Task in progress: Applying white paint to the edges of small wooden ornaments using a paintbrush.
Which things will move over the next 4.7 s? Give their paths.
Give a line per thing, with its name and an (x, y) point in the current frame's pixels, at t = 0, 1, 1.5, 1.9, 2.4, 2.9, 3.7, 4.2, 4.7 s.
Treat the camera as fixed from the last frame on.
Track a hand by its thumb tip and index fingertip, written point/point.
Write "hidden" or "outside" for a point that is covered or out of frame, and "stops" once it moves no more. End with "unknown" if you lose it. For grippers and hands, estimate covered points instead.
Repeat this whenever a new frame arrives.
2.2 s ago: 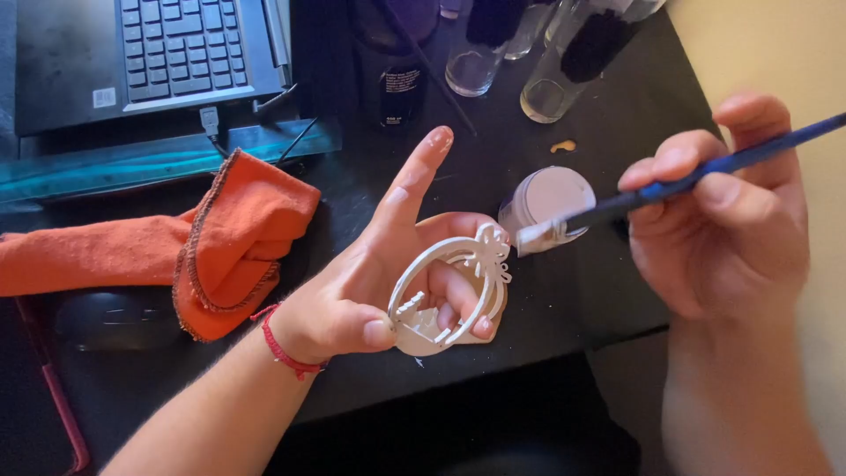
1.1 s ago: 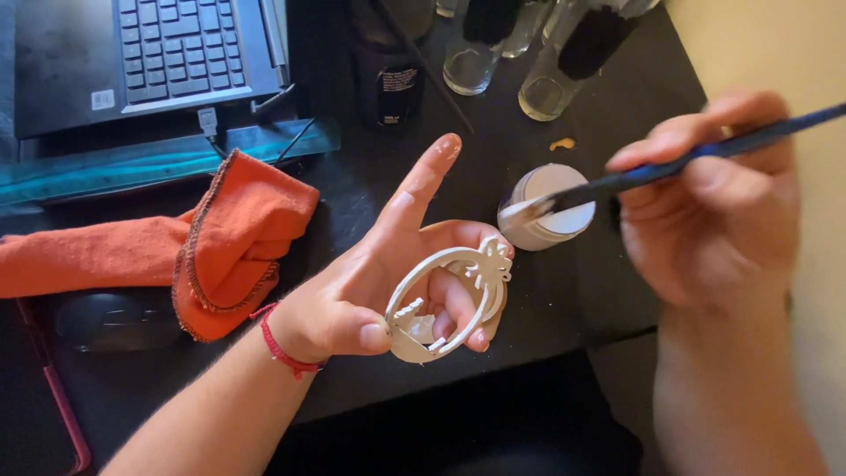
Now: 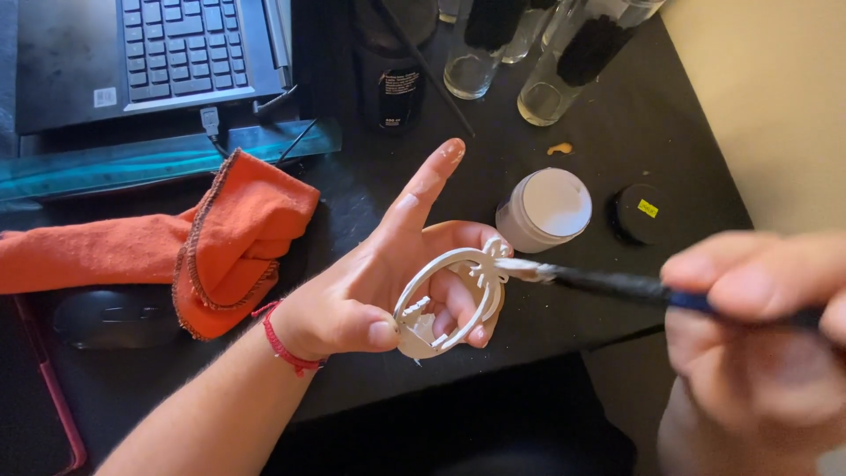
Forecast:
blue-handled paintbrush: (681, 296) (647, 342) (642, 376) (717, 394) (695, 339) (706, 272) (661, 281) (653, 280) (697, 282)
wooden ring ornament with bow: (447, 300) (446, 301) (445, 295) (442, 290) (439, 286) (426, 282) (454, 287) (466, 277) (450, 265)
left hand: (382, 333)/(457, 149) (389, 337)/(458, 146) (392, 331)/(453, 141) (384, 322)/(445, 142) (382, 321)/(447, 140) (357, 321)/(450, 138) (413, 325)/(455, 142) (436, 314)/(457, 144) (416, 304)/(442, 135)
right hand: (785, 345)/(826, 323) (651, 363)/(705, 381) (672, 424)/(721, 421) (803, 463)/(794, 406) (807, 402)/(794, 385) (748, 266)/(719, 296) (697, 295)/(708, 286) (662, 288)/(688, 279) (769, 329)/(734, 316)

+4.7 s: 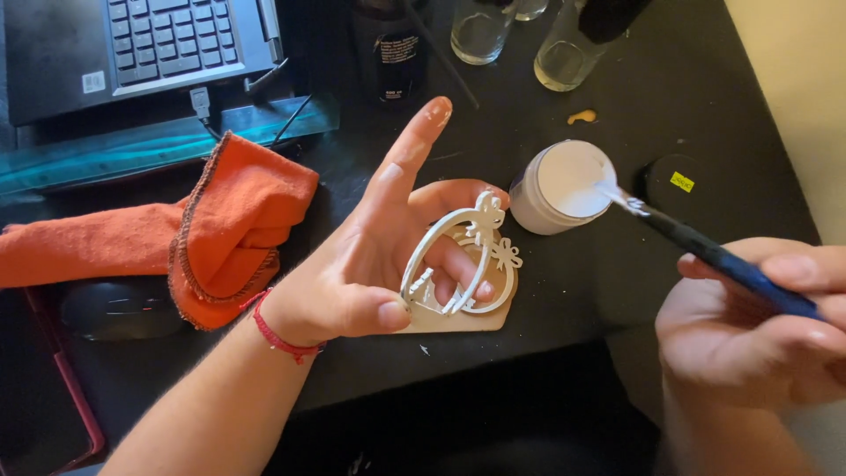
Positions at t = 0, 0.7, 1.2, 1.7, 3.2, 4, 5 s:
blue-handled paintbrush: (740, 271) outside hidden hidden outside (710, 475) outside
wooden ring ornament with bow: (447, 260) (501, 297) (441, 334) (413, 343) outside (389, 424) outside
left hand: (399, 312)/(441, 109) (490, 311)/(505, 288) (394, 354)/(498, 245) (422, 398)/(331, 227) outside/(216, 449) (420, 454)/(238, 365) unknown
right hand: (829, 330)/(784, 310) outside unknown

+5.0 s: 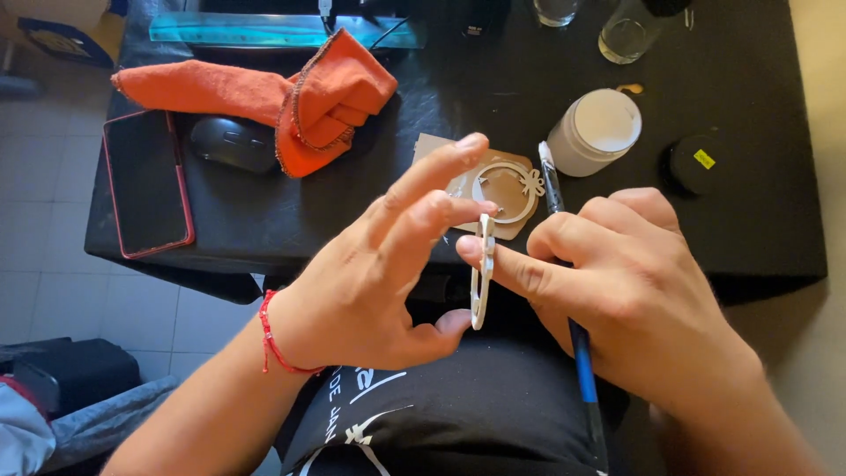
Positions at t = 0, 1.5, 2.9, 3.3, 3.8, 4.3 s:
blue-handled paintbrush: (576, 317) (592, 338) (760, 261) (693, 296) (703, 315) (691, 314)
wooden ring ornament with bow: (482, 271) (493, 272) (451, 190) (424, 187) (451, 177) (438, 184)
left hand: (463, 296)/(446, 201) (410, 361)/(441, 276) (343, 253)/(418, 134) (344, 232)/(382, 142) (350, 169)/(416, 131) (352, 151)/(416, 121)
right hand: (533, 262)/(469, 246) (532, 282)/(486, 254) (765, 342)/(750, 333) (741, 389)/(682, 334) (723, 379)/(671, 333) (710, 371)/(653, 328)

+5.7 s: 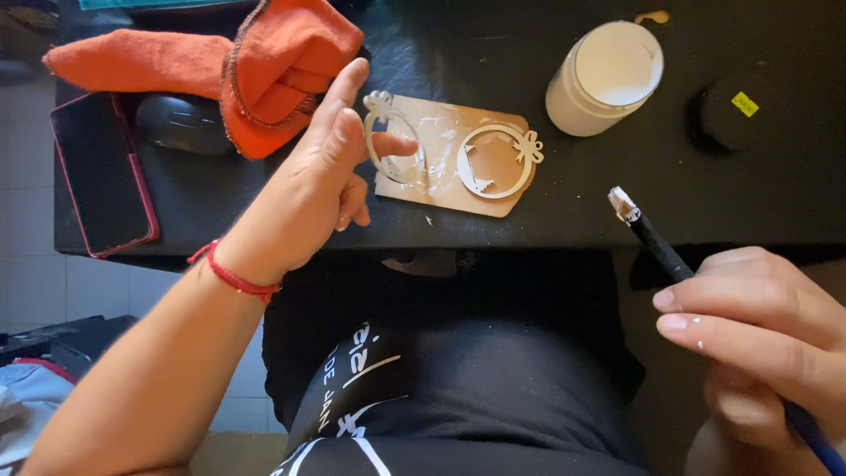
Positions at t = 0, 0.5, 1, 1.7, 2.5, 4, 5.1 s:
blue-handled paintbrush: (720, 317) (722, 322) (726, 320) (735, 327) (731, 326) (843, 323) outside
wooden ring ornament with bow: (393, 143) (384, 144) (385, 149) (408, 149) (418, 159) stops
wooden ring ornament with bow: (496, 161) (496, 161) (496, 161) (496, 161) (496, 161) (520, 68) (461, 7)
left hand: (346, 120)/(361, 62) (385, 142)/(353, 58) (401, 163)/(359, 70) (433, 173)/(388, 79) (331, 171)/(344, 89) (458, 49)/(593, 6) (408, 10)/outside
right hand: (729, 376)/(667, 330) (734, 389)/(666, 330) (738, 384)/(670, 330) (745, 385)/(676, 334) (756, 402)/(679, 339) outside/(822, 325) (658, 35)/(677, 17)

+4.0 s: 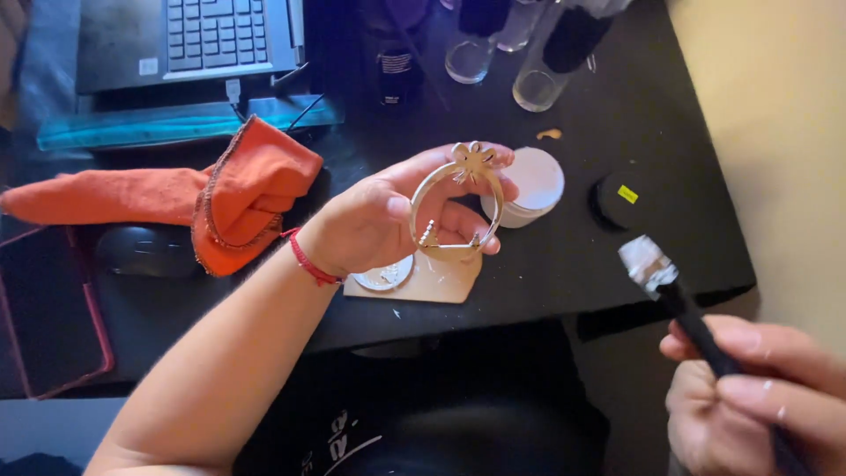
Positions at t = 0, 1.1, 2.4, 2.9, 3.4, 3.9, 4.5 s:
blue-handled paintbrush: (724, 368) (629, 157) (559, 185) (571, 196) (596, 190) (586, 196) (613, 197)
wooden ring ornament with bow: (456, 208) (402, 158) (404, 172) (406, 184) (405, 191) (414, 200) (412, 200)
left hand: (411, 214)/(501, 164) (366, 174)/(425, 119) (358, 167)/(418, 131) (361, 171)/(422, 145) (357, 177)/(428, 148) (377, 195)/(440, 156) (364, 188)/(436, 157)
right hand: (738, 391)/(713, 370) (549, 174)/(559, 162) (500, 179)/(532, 167) (524, 194)/(548, 180) (557, 192)/(584, 177) (549, 204)/(581, 188) (575, 197)/(612, 185)

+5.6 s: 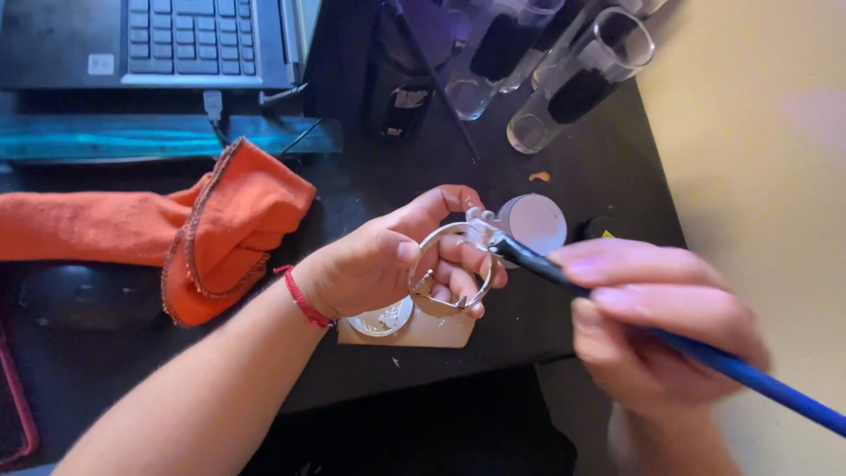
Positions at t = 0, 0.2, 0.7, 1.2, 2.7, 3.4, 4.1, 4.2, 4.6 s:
blue-handled paintbrush: (661, 331) (663, 327) (651, 361) (653, 364) (707, 342) (673, 230) (722, 239) (721, 246) (669, 270)
wooden ring ornament with bow: (452, 266) (452, 264) (454, 262) (455, 264) (459, 263) (446, 221) (445, 223) (447, 227) (433, 231)
left hand: (423, 252)/(479, 219) (426, 256)/(479, 217) (429, 258)/(478, 214) (431, 262)/(480, 219) (434, 257)/(481, 214) (416, 236)/(460, 176) (418, 242)/(460, 174) (419, 244)/(461, 178) (394, 237)/(462, 186)
right hand: (588, 308)/(621, 302) (605, 320)/(647, 308) (567, 329)/(595, 318) (569, 338)/(598, 327) (711, 352)/(745, 352) (594, 226)/(599, 222) (673, 228)/(690, 225) (708, 244)/(725, 234) (659, 273)/(683, 254)

